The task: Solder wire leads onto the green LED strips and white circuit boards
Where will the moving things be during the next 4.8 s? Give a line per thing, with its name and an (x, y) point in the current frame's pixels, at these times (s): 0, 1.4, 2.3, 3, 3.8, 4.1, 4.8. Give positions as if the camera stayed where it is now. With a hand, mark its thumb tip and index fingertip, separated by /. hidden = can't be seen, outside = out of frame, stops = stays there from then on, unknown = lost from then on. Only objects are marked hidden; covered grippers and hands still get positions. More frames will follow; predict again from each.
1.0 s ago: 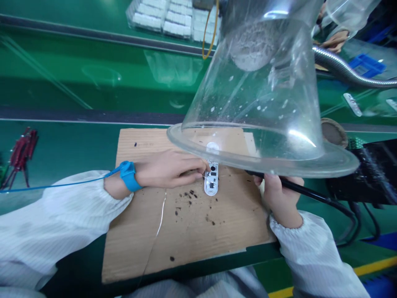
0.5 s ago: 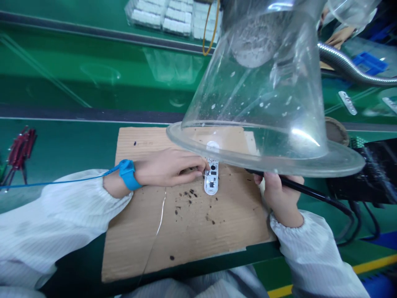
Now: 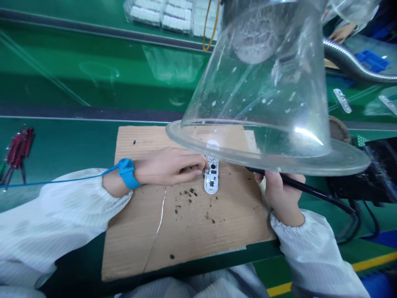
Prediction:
black soldering iron: (279, 177) (285, 179) (288, 180) (288, 182) (284, 179) (285, 178) (291, 179)
silver solder wire: (163, 205) (163, 205) (162, 196) (163, 196) (159, 207) stops
left hand: (201, 173)/(205, 175) (201, 172)/(205, 174) (197, 153)/(203, 153) (200, 166)/(208, 167) (200, 177)/(213, 175) (198, 173)/(207, 170) (200, 172)/(205, 171)
right hand: (264, 165)/(259, 179) (273, 166)/(267, 174) (277, 167)/(271, 176) (275, 169)/(269, 175) (276, 167)/(267, 169) (277, 167)/(267, 169) (282, 166)/(271, 168)

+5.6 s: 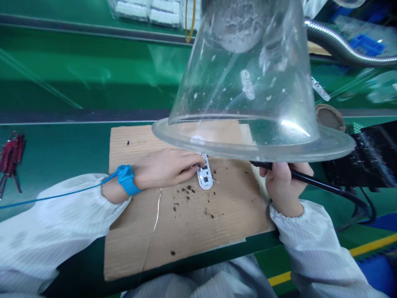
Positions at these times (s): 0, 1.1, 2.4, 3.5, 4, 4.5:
black soldering iron: (282, 170) (285, 171) (279, 169) (272, 171) (279, 167) (277, 163)
silver solder wire: (158, 204) (159, 204) (155, 197) (157, 205) (134, 187) (131, 182)
white oval circuit board: (202, 164) (202, 164) (201, 160) (201, 167) (152, 116) (16, 24)
white oval circuit board: (247, 84) (247, 84) (247, 84) (247, 84) (247, 84) (140, 74)
left hand: (195, 169)/(202, 169) (196, 168)/(201, 169) (192, 165)/(200, 164) (200, 169)/(204, 161) (163, 114)/(165, 119) (140, 76)/(131, 80)
right hand: (274, 157)/(265, 160) (276, 157)/(265, 159) (268, 158)/(262, 160) (263, 159)/(254, 161) (270, 153)/(262, 163) (265, 147)/(259, 163)

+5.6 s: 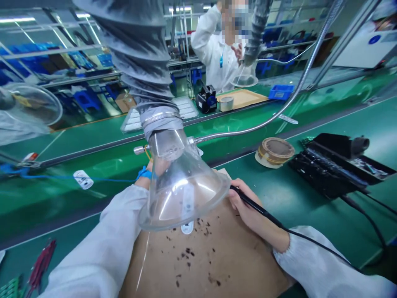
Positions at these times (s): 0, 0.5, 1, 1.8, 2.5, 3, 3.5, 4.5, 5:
black soldering iron: (242, 196) (231, 204) (230, 210) (219, 207) (222, 200) (221, 198) (220, 200) (222, 198) (224, 198)
right hand: (230, 190)/(224, 188) (221, 198)/(215, 197) (214, 209)/(209, 198) (203, 200)/(197, 195) (211, 195)/(216, 197) (210, 196)/(216, 200) (208, 198)/(219, 204) (210, 196)/(218, 199) (214, 192)/(221, 197)

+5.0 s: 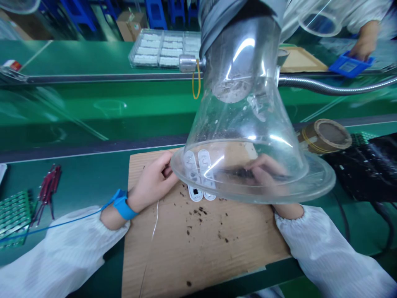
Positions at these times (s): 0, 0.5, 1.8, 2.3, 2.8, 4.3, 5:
black soldering iron: (257, 174) (254, 174) (255, 174) (251, 176) (247, 178) (252, 178) (252, 180)
left hand: (182, 168)/(179, 171) (182, 169)/(179, 172) (184, 170)/(188, 168) (183, 169)/(181, 172) (183, 168)/(182, 170) (186, 175)/(185, 175) (185, 174)/(186, 170)
right hand: (250, 166)/(249, 172) (241, 170)/(240, 174) (249, 166)/(246, 173) unknown

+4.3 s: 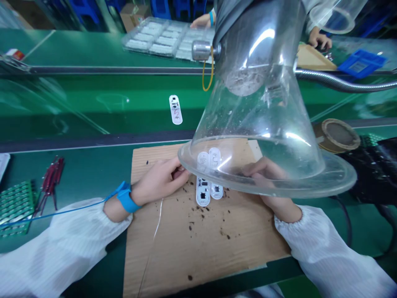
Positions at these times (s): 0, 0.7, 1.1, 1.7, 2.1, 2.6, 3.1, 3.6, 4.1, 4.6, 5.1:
black soldering iron: (257, 176) (258, 178) (257, 179) (259, 181) (261, 178) (266, 180) (271, 177) (267, 175) (269, 172) (260, 173) (264, 180)
silver solder wire: (161, 209) (161, 209) (158, 210) (158, 210) (128, 178) (107, 181) (115, 217) (137, 231) (160, 201) (155, 206) (154, 207)
white oval circuit board: (176, 109) (176, 109) (176, 109) (176, 109) (176, 109) (109, 109) (161, 153) (188, 185) (198, 185) stops
left hand: (189, 171)/(188, 171) (188, 169)/(190, 166) (185, 169)/(186, 168) (186, 169)/(186, 171) (138, 118)/(136, 113) (118, 112)/(105, 116) (152, 159)/(154, 147) (179, 181)/(194, 175) (184, 148)/(182, 154) (194, 167)/(193, 166) (189, 165)/(185, 165)
right hand: (251, 171)/(248, 177) (251, 173)/(248, 177) (248, 175)/(246, 179) (244, 179)/(242, 182) (248, 177)/(243, 178) (253, 169)/(246, 172) (261, 164)/(255, 169) (260, 161)/(254, 165) (254, 161)/(250, 162) (262, 159)/(257, 169) (254, 168)/(249, 174)

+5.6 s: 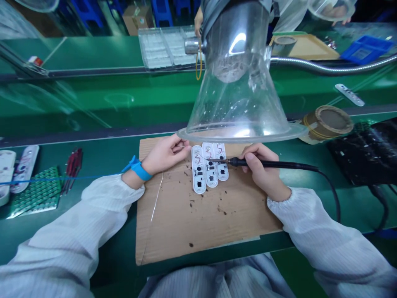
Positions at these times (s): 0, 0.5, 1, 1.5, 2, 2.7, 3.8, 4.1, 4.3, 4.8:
black soldering iron: (256, 163) (255, 164) (256, 165) (258, 165) (256, 164) (247, 169) (242, 170) (242, 169) (241, 170) (249, 166)
silver solder wire: (160, 186) (161, 186) (160, 187) (158, 190) (154, 193) (155, 193) (154, 193) (154, 194) (153, 196) (81, 234)
left hand: (189, 148)/(184, 151) (191, 151)/(186, 154) (189, 148)/(184, 152) (185, 154)/(182, 154) (181, 157)/(174, 162) (184, 160)/(180, 164) (182, 160)/(178, 166) (184, 161)/(178, 167) (183, 157)/(178, 162) (38, 161)/(56, 161)
right hand: (245, 152)/(242, 160) (243, 154)/(241, 161) (244, 154)/(241, 161) (249, 154)/(244, 161) (250, 154)/(243, 161) (237, 161)/(232, 167) (231, 162)/(228, 168) (230, 163)/(227, 167) (230, 164)/(227, 167) (240, 159)/(237, 159)

